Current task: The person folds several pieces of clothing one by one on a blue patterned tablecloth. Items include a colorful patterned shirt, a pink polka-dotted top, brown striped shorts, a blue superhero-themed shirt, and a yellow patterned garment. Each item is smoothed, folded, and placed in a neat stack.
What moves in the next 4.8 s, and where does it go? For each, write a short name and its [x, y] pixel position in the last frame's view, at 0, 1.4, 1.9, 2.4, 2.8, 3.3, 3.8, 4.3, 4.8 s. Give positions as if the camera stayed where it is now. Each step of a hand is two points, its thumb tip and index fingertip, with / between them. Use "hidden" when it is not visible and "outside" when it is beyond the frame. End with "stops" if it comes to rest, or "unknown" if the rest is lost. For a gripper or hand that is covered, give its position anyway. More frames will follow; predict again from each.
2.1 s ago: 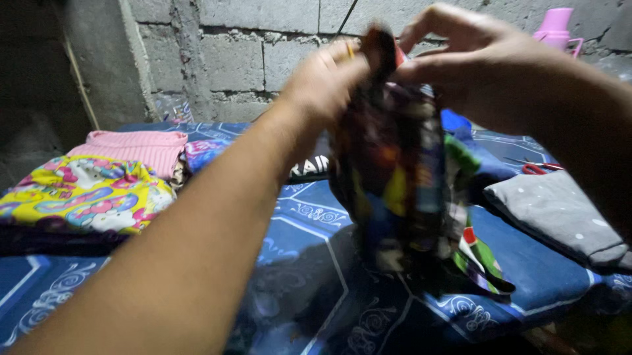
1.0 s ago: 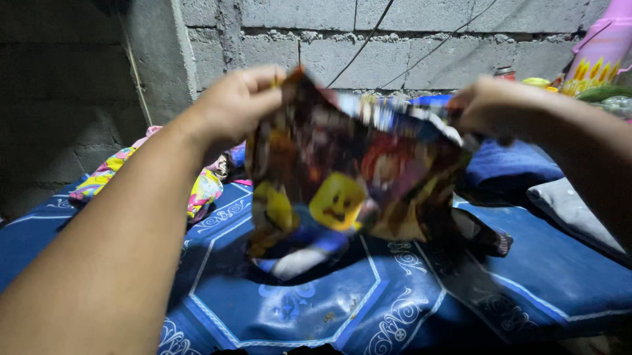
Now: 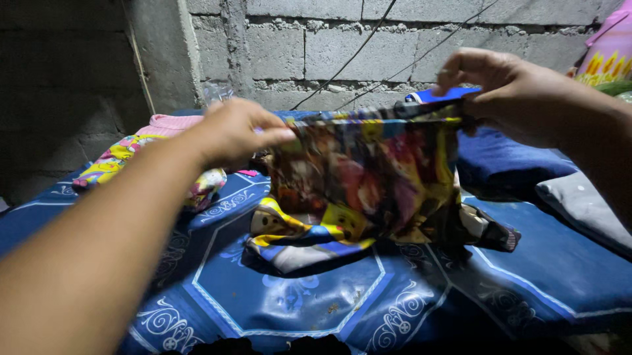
colorful cartoon-print shorts: [365, 187] [373, 163] [297, 145] [358, 69] [398, 240] [373, 220] [331, 200] [310, 221] [307, 206]
left hand: [291, 140]/[287, 135] [398, 41]/[396, 51] unknown
right hand: [441, 109]/[431, 90] [388, 92]/[368, 82] [425, 139]/[422, 144] [502, 130]/[487, 124] [548, 236]/[529, 233] [413, 284]/[409, 258] [496, 184]/[484, 176] [395, 227]/[383, 206] [436, 159]/[427, 151]

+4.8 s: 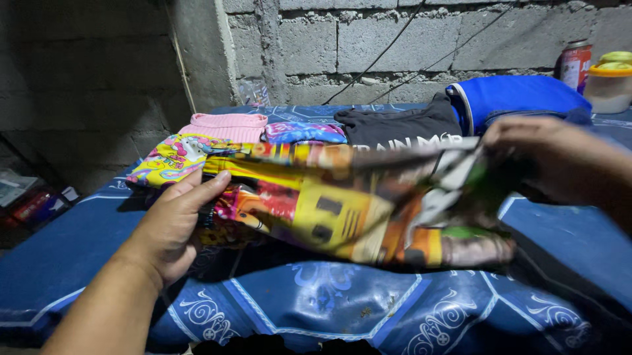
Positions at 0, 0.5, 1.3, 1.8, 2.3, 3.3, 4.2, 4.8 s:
colorful cartoon-print shorts: [351, 205] [334, 201] [331, 200] [355, 152] [432, 163] [408, 231] [400, 225] [396, 230]
left hand: [225, 175]/[244, 165] [243, 193]/[244, 191] [252, 193]/[230, 166] [255, 138]/[254, 117] [301, 106]/[292, 105] [282, 224]/[286, 206] [356, 158]/[354, 148] [335, 216]/[328, 194]
right hand: [491, 158]/[480, 150] [451, 146]/[443, 140] [401, 213]/[409, 213] [494, 55]/[492, 62] [495, 73]/[494, 63] [493, 147]/[495, 143] [452, 183]/[453, 179] [453, 185]/[450, 187]

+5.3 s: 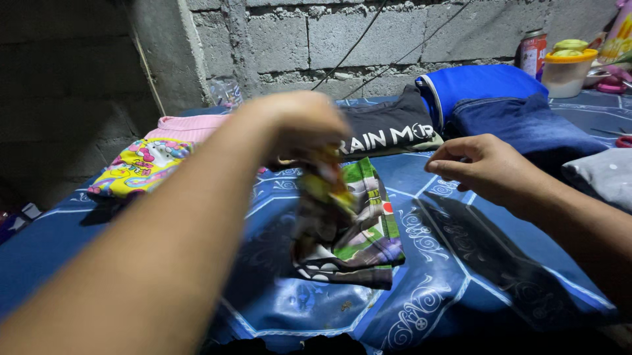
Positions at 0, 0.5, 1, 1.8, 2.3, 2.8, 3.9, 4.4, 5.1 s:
colorful cartoon-print shorts: [346, 217] [378, 209] [364, 227] [448, 181] [448, 186] [427, 188] [427, 179] [443, 158] [464, 84]
left hand: [341, 148]/[341, 156] [388, 214]/[369, 185] [367, 212]/[316, 177] [431, 139]/[418, 124] [441, 214]/[401, 174] [385, 177]/[391, 182] [384, 172]/[392, 168] [387, 196]/[354, 169] [379, 196]/[357, 166]
right hand: [428, 166]/[430, 174] [404, 173]/[398, 161] [386, 195]/[384, 186] [463, 134]/[440, 151] [453, 167]/[437, 175] [458, 172]/[449, 145] [463, 150]/[444, 144] [476, 118]/[458, 99] [473, 91]/[482, 72]

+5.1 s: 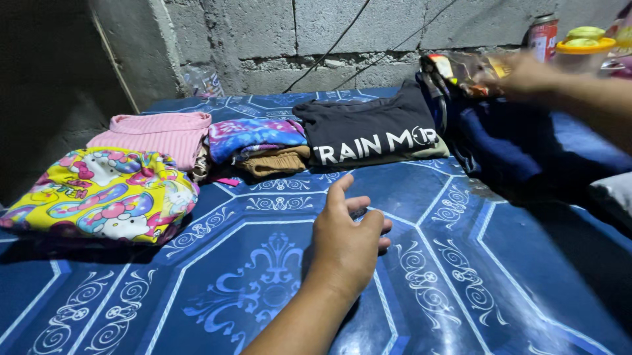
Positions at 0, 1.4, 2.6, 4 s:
colorful cartoon-print shorts: [469, 75] [494, 75] stops
left hand: [377, 213]/[350, 173] outside outside [539, 85]/[579, 65]
right hand: [480, 83]/[490, 62] outside outside outside

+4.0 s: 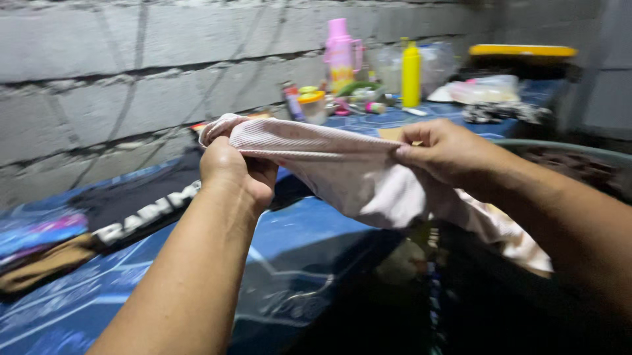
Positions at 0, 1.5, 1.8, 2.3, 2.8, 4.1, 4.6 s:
pink polka-dotted top: [370, 177] [107, 273] [110, 276] [101, 296] [135, 297] [65, 345] [104, 283]
left hand: [234, 133]/[243, 119] [82, 211]/[109, 217] [54, 226]/[107, 235] outside/[12, 254] outside outside/[47, 235] outside/[39, 286]
right hand: [395, 157]/[395, 164] [170, 221]/[163, 219] [201, 195]/[186, 193] [189, 221]/[168, 227] [214, 226]/[208, 227] [150, 238]/[157, 236] [174, 142]/[157, 156]

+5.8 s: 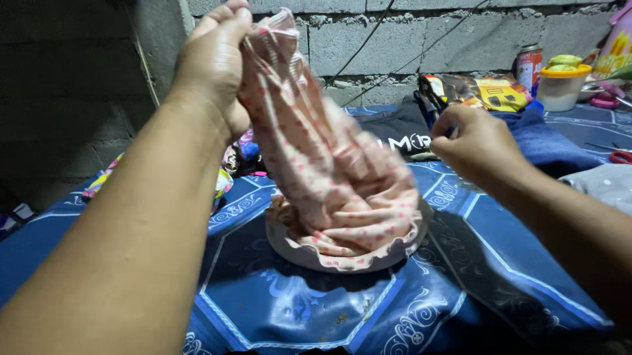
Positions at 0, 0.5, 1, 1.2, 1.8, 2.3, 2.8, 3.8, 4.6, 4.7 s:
pink polka-dotted top: [336, 177] [333, 181] [360, 197] [359, 203] [352, 186] [405, 185] [393, 160] [334, 198] [347, 176] [352, 183]
left hand: [250, 5]/[255, 0] [281, 56]/[271, 21] [353, 92]/[334, 79] [408, 131]/[394, 150] [373, 108]/[380, 100] [333, 191]/[326, 157] [327, 133]/[312, 108] [290, 186]/[280, 179] [254, 162]/[242, 137] [248, 160]/[244, 144]
right hand: [430, 143]/[429, 134] [375, 168]/[370, 167] [406, 105]/[396, 107] [398, 97]/[390, 91] [410, 105]/[391, 121] [511, 37]/[478, 46] [512, 72]/[504, 60] [361, 170]/[356, 160] [436, 173]/[433, 161] [460, 146]/[459, 141]

